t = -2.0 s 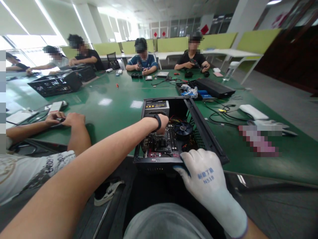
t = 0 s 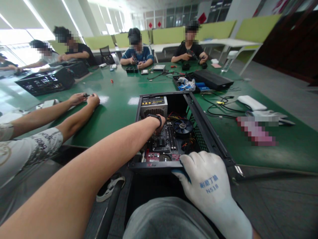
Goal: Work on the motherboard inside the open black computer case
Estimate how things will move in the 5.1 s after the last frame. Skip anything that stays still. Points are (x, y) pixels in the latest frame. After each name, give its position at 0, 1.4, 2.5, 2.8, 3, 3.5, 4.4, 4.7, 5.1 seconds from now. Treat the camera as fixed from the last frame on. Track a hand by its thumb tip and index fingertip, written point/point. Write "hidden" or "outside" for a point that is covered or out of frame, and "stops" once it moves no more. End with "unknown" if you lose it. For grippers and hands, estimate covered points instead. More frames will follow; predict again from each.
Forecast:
open black computer case: (175, 132) (175, 132) (175, 132) (175, 132) (175, 132) (175, 133) (161, 94) (158, 87) (160, 92)
left hand: (155, 136)/(158, 130) (156, 137)/(158, 130) (155, 136)/(157, 131) (159, 138)/(159, 130) (159, 137)/(160, 131) (165, 135)/(161, 130) (146, 83)/(144, 92) (142, 86)/(141, 94) (140, 88)/(141, 88)
right hand: (179, 169)/(184, 164) (178, 169)/(183, 163) (178, 170)/(183, 163) (178, 169)/(183, 163) (178, 170)/(183, 163) (179, 168)/(183, 163) (159, 102)/(165, 96) (158, 94)/(162, 88) (157, 101)/(162, 95)

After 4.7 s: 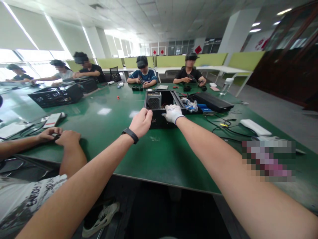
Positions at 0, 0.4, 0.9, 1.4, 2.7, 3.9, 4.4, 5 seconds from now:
open black computer case: (163, 108) (166, 114) (174, 139) (181, 153) (182, 155) stops
left hand: (151, 110)/(149, 117) (149, 111)/(149, 111) (164, 138)/(164, 130) (162, 155)/(163, 147) stops
right hand: (164, 114)/(167, 109) (163, 121)/(168, 117) (177, 161)/(181, 153) (189, 196)/(192, 188) stops

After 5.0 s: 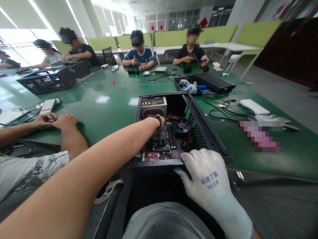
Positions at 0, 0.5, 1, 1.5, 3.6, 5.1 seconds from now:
open black computer case: (176, 132) (176, 132) (176, 132) (176, 131) (175, 130) (160, 94)
right hand: (180, 167)/(183, 160) (181, 167)/(184, 160) (181, 167)/(184, 160) (181, 167)/(184, 161) (179, 166)/(185, 161) (159, 101)/(164, 96)

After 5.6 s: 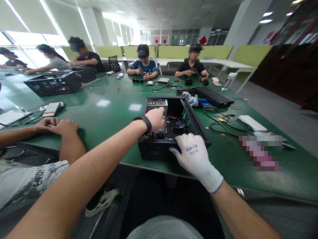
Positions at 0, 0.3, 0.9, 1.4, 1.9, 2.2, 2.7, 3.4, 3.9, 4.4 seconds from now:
open black computer case: (172, 128) (177, 142) (180, 148) stops
left hand: (163, 120)/(164, 114) (164, 138)/(165, 132) (158, 150)/(160, 143) stops
right hand: (172, 148)/(178, 143) (180, 173)/(185, 166) (183, 187)/(188, 180) stops

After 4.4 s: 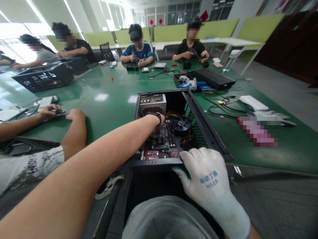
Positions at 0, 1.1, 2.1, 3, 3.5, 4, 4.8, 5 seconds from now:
open black computer case: (175, 130) (175, 130) (161, 95) (158, 88) (165, 110) (171, 126) stops
left hand: (154, 134)/(157, 128) (161, 135)/(159, 128) (153, 96)/(147, 104) (145, 105)/(141, 108) (154, 104)/(155, 99) (157, 132)/(158, 125) (158, 134)/(157, 127) (152, 133)/(155, 127)
right hand: (178, 166)/(183, 159) (178, 166)/(182, 159) (159, 103)/(166, 98) (158, 97)/(162, 91) (167, 128)/(170, 122) (177, 162)/(179, 155) stops

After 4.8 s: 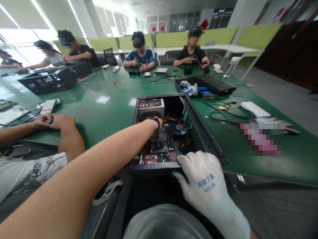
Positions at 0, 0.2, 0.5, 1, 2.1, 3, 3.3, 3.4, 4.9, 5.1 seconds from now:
open black computer case: (172, 134) (173, 134) (172, 134) (172, 134) (173, 134) (173, 134) (173, 134) (173, 134) (170, 133) (168, 126)
left hand: (158, 139)/(157, 132) (153, 138)/(156, 132) (153, 137)/(156, 130) (153, 137)/(155, 131) (155, 139)/(155, 131) (152, 137)/(154, 132) (154, 138)/(156, 132) (153, 138)/(156, 132) (169, 116)/(164, 119) (164, 98)/(161, 107)
right hand: (178, 170)/(180, 163) (178, 170)/(180, 163) (177, 170)/(179, 162) (178, 170)/(180, 162) (177, 170)/(179, 161) (178, 169)/(180, 162) (178, 169)/(180, 162) (178, 169)/(180, 162) (175, 167)/(180, 162) (171, 150)/(177, 146)

